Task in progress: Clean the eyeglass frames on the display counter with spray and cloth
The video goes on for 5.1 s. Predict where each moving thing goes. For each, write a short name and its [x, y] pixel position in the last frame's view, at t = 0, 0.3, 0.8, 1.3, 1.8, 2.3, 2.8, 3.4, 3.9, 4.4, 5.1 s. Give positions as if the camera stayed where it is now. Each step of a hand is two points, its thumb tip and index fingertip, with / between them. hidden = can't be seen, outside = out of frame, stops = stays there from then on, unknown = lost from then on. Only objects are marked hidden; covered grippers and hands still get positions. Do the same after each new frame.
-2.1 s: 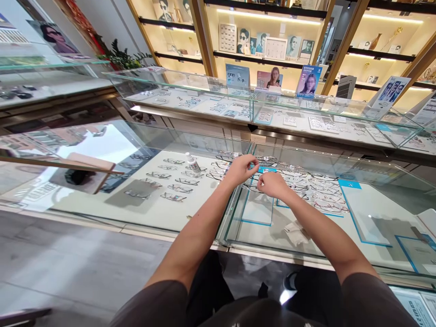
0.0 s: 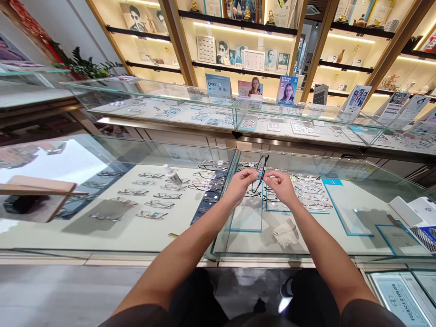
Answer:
dark-framed eyeglasses: [261, 174] [261, 175] [262, 176] [263, 175] [265, 175] [262, 169] [263, 173] [269, 175] [285, 165] [285, 165] [264, 172]
small white spray bottle: [173, 176] [173, 176] [173, 176] [173, 176] [173, 176] [173, 176] [173, 176] [173, 176] [168, 173] [165, 171] [231, 171]
left hand: [259, 174]/[256, 175] [259, 175]/[256, 175] [260, 177]/[258, 176] [262, 176]/[261, 177] [262, 177]/[262, 178] [253, 167]/[252, 168] [261, 177]/[260, 176] [228, 156]/[227, 160] [180, 167]/[154, 157] [174, 165]/[166, 162] [221, 153]/[234, 178]
right hand: [260, 177]/[263, 180] [260, 176]/[265, 179] [262, 176]/[267, 179] [282, 166]/[285, 162] [267, 175]/[271, 161] [271, 180]/[268, 166] [253, 185]/[256, 174] [266, 173]/[262, 173] [276, 166]/[273, 166] [276, 165]/[273, 166] [259, 178]/[258, 182]

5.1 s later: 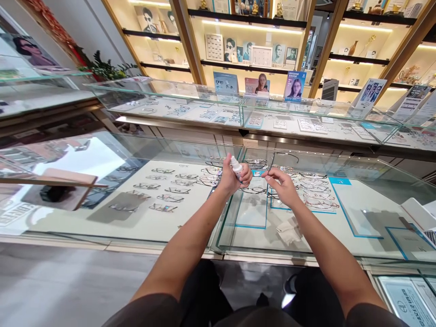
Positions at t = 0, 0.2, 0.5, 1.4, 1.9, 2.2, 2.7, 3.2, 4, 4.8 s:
dark-framed eyeglasses: [270, 169] [266, 176] [263, 179] [272, 169] [266, 178] [271, 173] [275, 169] [292, 159] [295, 158] [295, 157]
small white spray bottle: [237, 168] [250, 174] [250, 175] [256, 184] [243, 172] [201, 151] [183, 161] [186, 165] stops
beige cleaning cloth: [290, 233] [290, 233] [290, 233] [290, 233] [290, 233] [290, 233] [290, 233] [290, 233] [289, 230] [277, 201]
left hand: [227, 149]/[240, 175] [253, 164]/[252, 180] [255, 166]/[251, 182] [268, 182]/[251, 188] [253, 166]/[244, 178] [211, 151]/[207, 152] [193, 166]/[187, 159] [189, 153]/[168, 144] [285, 229]/[284, 220] unknown
right hand: [264, 175]/[264, 179] [260, 180]/[258, 185] [257, 184]/[255, 190] [272, 172]/[266, 175] [261, 185]/[259, 190] [268, 176]/[264, 181] [273, 170]/[268, 174] [287, 161]/[283, 164] [290, 159]/[286, 162] [292, 159]/[288, 162]

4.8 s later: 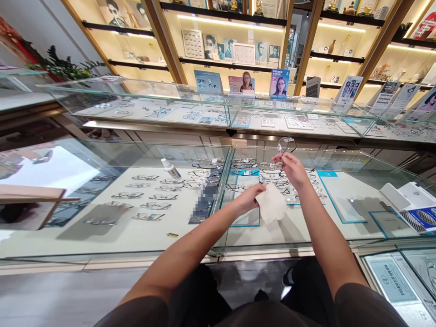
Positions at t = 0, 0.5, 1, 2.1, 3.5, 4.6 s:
dark-framed eyeglasses: [283, 153] [273, 160] [265, 162] [276, 126] [270, 128] [273, 125]
beige cleaning cloth: [268, 197] [257, 176] [256, 177] [263, 147] [261, 142] [258, 139]
right hand: [280, 155]/[276, 158] [271, 162]/[267, 166] [263, 166]/[260, 170] [271, 130]/[264, 133] [268, 134]/[257, 138] [269, 130]/[267, 134]

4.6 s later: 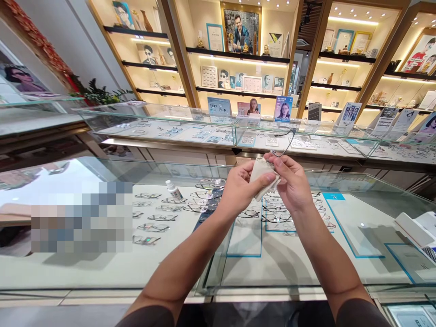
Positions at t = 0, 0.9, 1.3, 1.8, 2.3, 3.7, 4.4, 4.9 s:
dark-framed eyeglasses: [277, 153] [264, 164] [262, 164] [262, 166] [255, 172] [262, 157] [269, 160] [263, 153]
beige cleaning cloth: [263, 175] [249, 163] [254, 166] [252, 167] [247, 166] [224, 159] [233, 168] [221, 166]
left hand: [279, 175]/[271, 169] [235, 143]/[252, 150] [257, 155]/[259, 164] [265, 168]/[261, 163] [252, 154]/[253, 167] [246, 155]/[240, 150] [262, 168]/[240, 144] [253, 159]/[232, 139]
right hand: [273, 158]/[271, 160] [258, 171]/[263, 179] [257, 170]/[264, 180] [260, 173]/[262, 180] [252, 178]/[252, 186] [280, 157]/[281, 166] [279, 171]/[284, 156] [282, 166]/[290, 149]

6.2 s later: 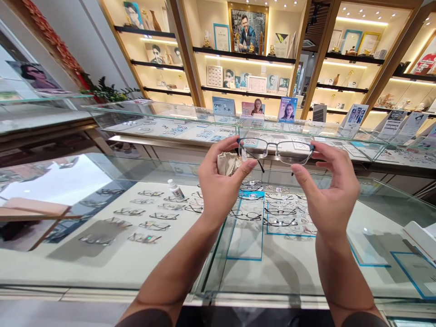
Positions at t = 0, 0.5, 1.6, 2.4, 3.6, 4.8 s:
right hand: [295, 165]/[306, 142] [291, 162]/[298, 139] [294, 162]/[301, 140] [290, 163]/[295, 140] [294, 162]/[301, 140] [296, 162]/[303, 141]

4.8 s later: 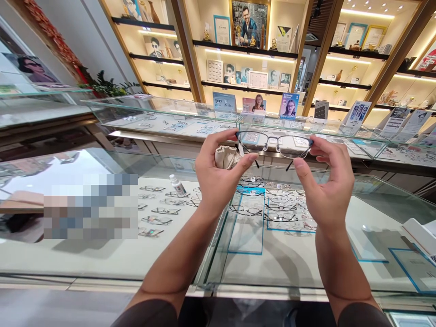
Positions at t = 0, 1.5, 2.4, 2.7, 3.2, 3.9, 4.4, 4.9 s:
dark-framed eyeglasses: [273, 144] [270, 146] [273, 143] [266, 144] [264, 145] [269, 148] [270, 149] [262, 155]
beige cleaning cloth: [227, 157] [227, 162] [228, 159] [228, 159] [226, 163] [230, 166] [229, 166] [223, 172]
left hand: [257, 152]/[237, 132] [261, 160]/[235, 135] [257, 153]/[235, 128] [256, 152]/[232, 126] [253, 154]/[223, 128] [261, 158]/[231, 131] [262, 159]/[231, 130] [259, 162]/[220, 139]
right hand: [298, 158]/[305, 137] [296, 158]/[301, 136] [296, 159]/[308, 134] [287, 164]/[301, 140] [304, 150]/[298, 137] [310, 149]/[301, 143] [311, 149]/[303, 145] [301, 148]/[294, 147]

